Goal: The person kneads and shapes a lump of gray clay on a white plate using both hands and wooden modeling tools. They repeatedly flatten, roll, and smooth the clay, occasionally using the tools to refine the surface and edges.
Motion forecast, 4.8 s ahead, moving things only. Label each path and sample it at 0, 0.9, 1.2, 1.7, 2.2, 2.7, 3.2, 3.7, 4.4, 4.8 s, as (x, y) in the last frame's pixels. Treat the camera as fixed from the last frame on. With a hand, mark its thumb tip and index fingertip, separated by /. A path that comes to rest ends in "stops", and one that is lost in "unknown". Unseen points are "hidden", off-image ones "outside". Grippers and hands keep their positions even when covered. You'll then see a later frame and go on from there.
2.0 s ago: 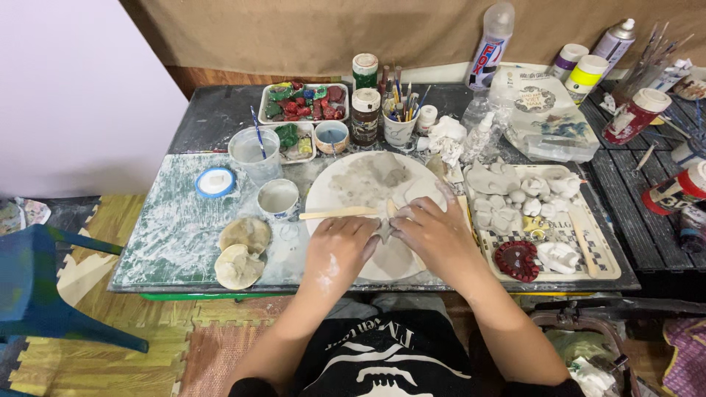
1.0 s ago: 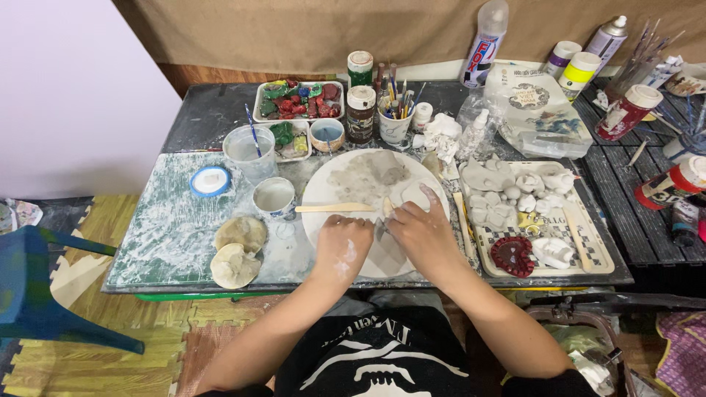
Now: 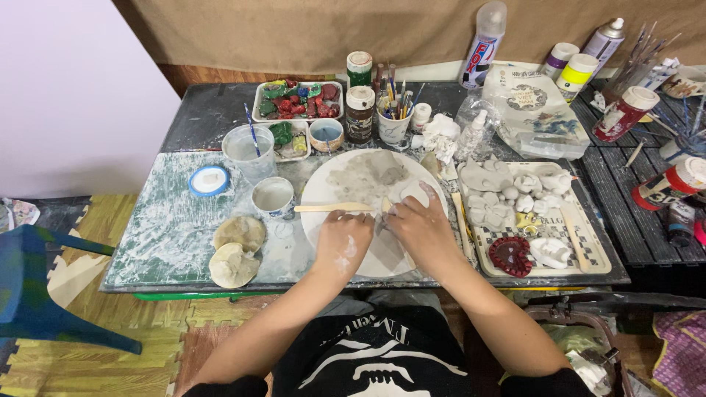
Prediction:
small gray clay star: (378, 223) (366, 225) (359, 227) (357, 230) (363, 232) (360, 232) (364, 230) (368, 233) (378, 234) (374, 236)
left hand: (361, 232)/(363, 227) (355, 225)/(355, 224) (351, 228)/(356, 222) (352, 248)/(350, 206) (358, 248)/(350, 210) (357, 250)/(351, 208) (365, 250)/(358, 213) (360, 248)/(363, 221) (367, 251)/(377, 241) (368, 245)/(373, 236)
right hand: (401, 229)/(393, 225) (392, 226)/(391, 211) (413, 229)/(409, 213) (384, 260)/(387, 228) (376, 264)/(377, 250) (388, 260)/(392, 241) (376, 243)/(374, 222) (378, 243)/(377, 232) (383, 250)/(380, 237) (381, 251)/(383, 237)

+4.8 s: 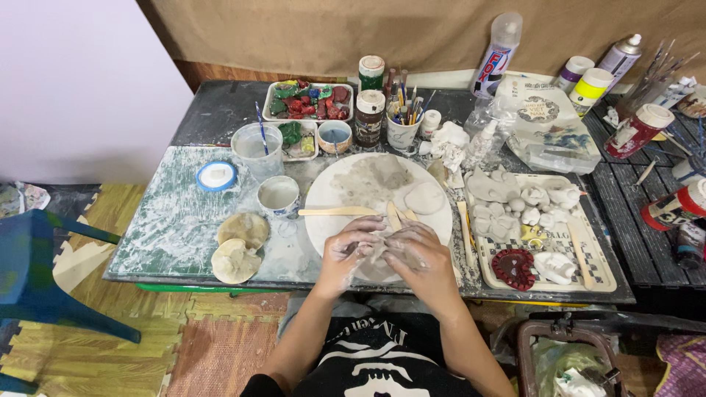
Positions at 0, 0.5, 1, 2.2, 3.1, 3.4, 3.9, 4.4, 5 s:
small gray clay star: (381, 241) (387, 242) (393, 237) (377, 241) (373, 242) (372, 241) (383, 255) (382, 257) (389, 261)
left hand: (374, 251)/(379, 242) (382, 252)/(389, 238) (386, 246)/(388, 230) (371, 242)/(391, 243) (362, 239)/(380, 243) (361, 240)/(380, 244) (377, 251)/(392, 261) (371, 244)/(399, 263) (385, 260)/(393, 250)
right hand: (387, 258)/(389, 243) (391, 255)/(394, 240) (395, 245)/(402, 236) (388, 261)/(389, 232) (380, 272)/(375, 235) (377, 278)/(369, 242) (388, 260)/(384, 237) (388, 262)/(388, 248) (395, 273)/(398, 245)

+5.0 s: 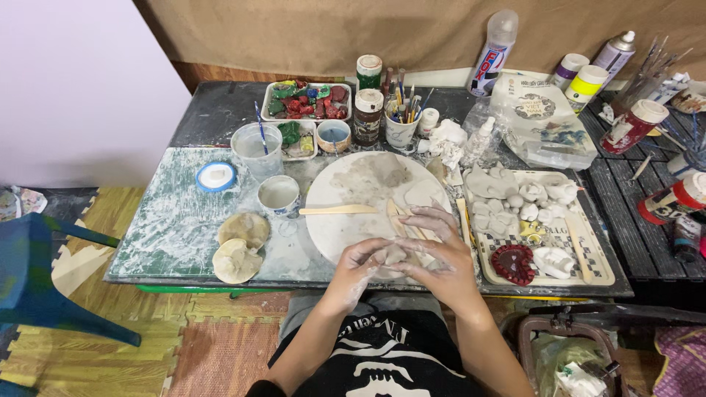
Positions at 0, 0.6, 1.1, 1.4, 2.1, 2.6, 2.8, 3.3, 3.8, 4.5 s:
small gray clay star: (388, 257) (382, 243) (378, 238) (373, 237) (380, 239) (383, 235) (383, 234) (386, 235) (391, 238) (387, 241)
left hand: (384, 256)/(392, 246) (373, 246)/(377, 235) (368, 246)/(369, 232) (365, 243)/(365, 228) (378, 247)/(378, 229) (377, 239)/(378, 227) (371, 237)/(378, 228) (377, 244)/(368, 223) (382, 249)/(371, 223) (377, 244)/(370, 222)
right hand: (395, 267)/(397, 239) (391, 282)/(389, 259) (391, 280)/(390, 253) (394, 277)/(394, 250) (392, 252)/(392, 220) (388, 247)/(389, 235) (395, 243)/(392, 235) (395, 247)/(396, 239) (395, 246)/(400, 242) (400, 242)/(396, 242)

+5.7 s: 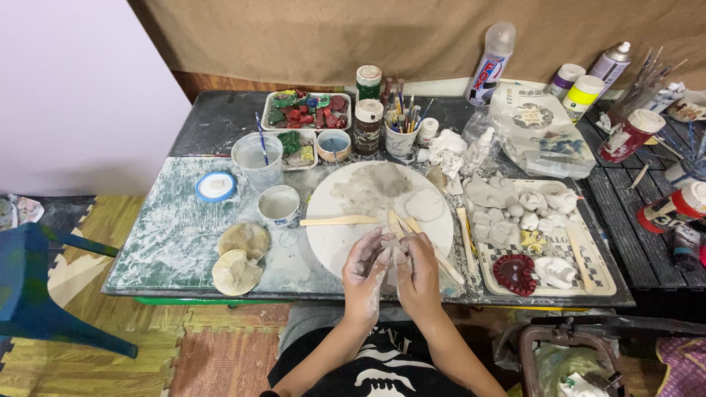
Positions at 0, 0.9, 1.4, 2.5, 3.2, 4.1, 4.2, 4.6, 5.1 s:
small gray clay star: (390, 245) (391, 249) (389, 249) (388, 247) (389, 254) (387, 258) stops
left hand: (388, 255)/(380, 231) (376, 256)/(371, 226) (376, 250)/(365, 229) (375, 256)/(374, 227) (379, 263)/(376, 231) (378, 263)/(382, 241) (381, 262)/(386, 242) (375, 268)/(384, 248) (366, 267)/(376, 244)
right hand: (396, 253)/(400, 247) (401, 254)/(400, 248) (403, 253)/(404, 234) (395, 259)/(390, 254) (393, 275)/(397, 265) (389, 273)/(392, 259) stops

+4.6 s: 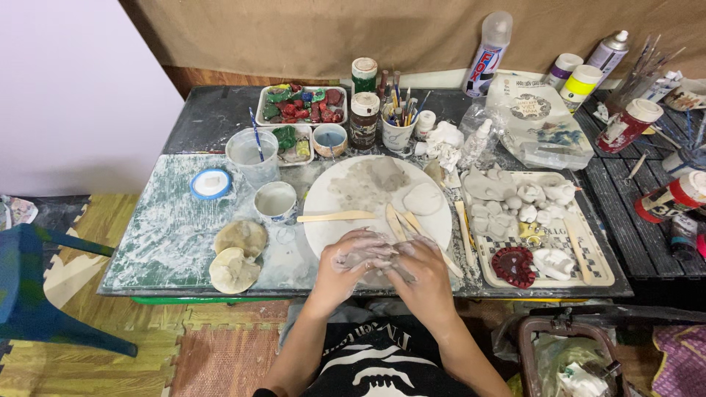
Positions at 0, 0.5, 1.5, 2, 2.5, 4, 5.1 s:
small gray clay star: (386, 257) (382, 256) (384, 235) (384, 240) (380, 228) (365, 245) (371, 244)
pointed wooden modeling tool: (395, 223) (395, 223) (395, 223) (395, 223) (395, 223) (409, 234) (409, 271)
left hand: (373, 263)/(381, 244) (364, 263)/(374, 240) (374, 231)/(378, 204) (376, 241)/(379, 212) (363, 231)/(370, 217) (357, 277)/(368, 244) (370, 288)/(366, 241)
right hand: (386, 270)/(390, 260) (383, 269)/(391, 256) (393, 258)/(395, 242) (390, 261)/(388, 246) (403, 258)/(415, 233) (423, 253)/(421, 236) (402, 272)/(404, 270)

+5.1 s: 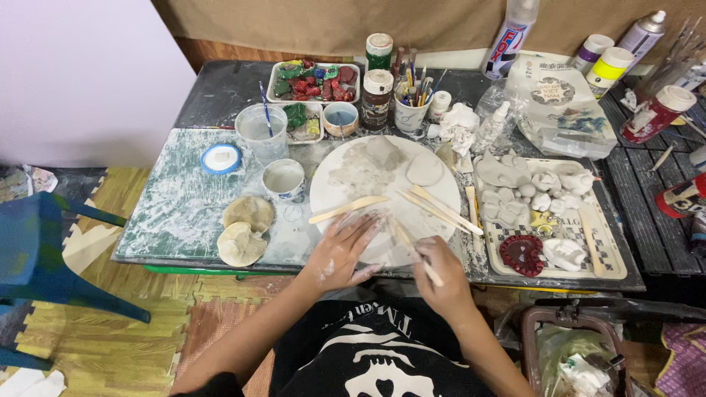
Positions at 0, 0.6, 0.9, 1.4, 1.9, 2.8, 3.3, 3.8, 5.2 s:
small gray clay star: (381, 224) (378, 226) (381, 226) (383, 222) (385, 220) (381, 222) (380, 223) (380, 221) (363, 216)
pointed wooden modeling tool: (417, 253) (415, 254) (417, 256) (432, 258) (414, 255) (414, 255) (415, 252) (425, 260) (408, 221)
left hand: (377, 267)/(376, 221) (372, 265)/(381, 222) (372, 267)/(383, 226) (376, 267)/(383, 225) (383, 267)/(385, 223) (373, 263)/(381, 222) (371, 265)/(380, 223) (373, 265)/(380, 224) (370, 235)/(357, 191)
right hand: (411, 253)/(412, 252) (412, 260)/(412, 252) (415, 259)/(416, 251) (433, 260)/(429, 252) (416, 263)/(418, 255) (413, 259)/(413, 252) (411, 254)/(413, 247) (425, 263)/(427, 256) (416, 231)/(410, 218)

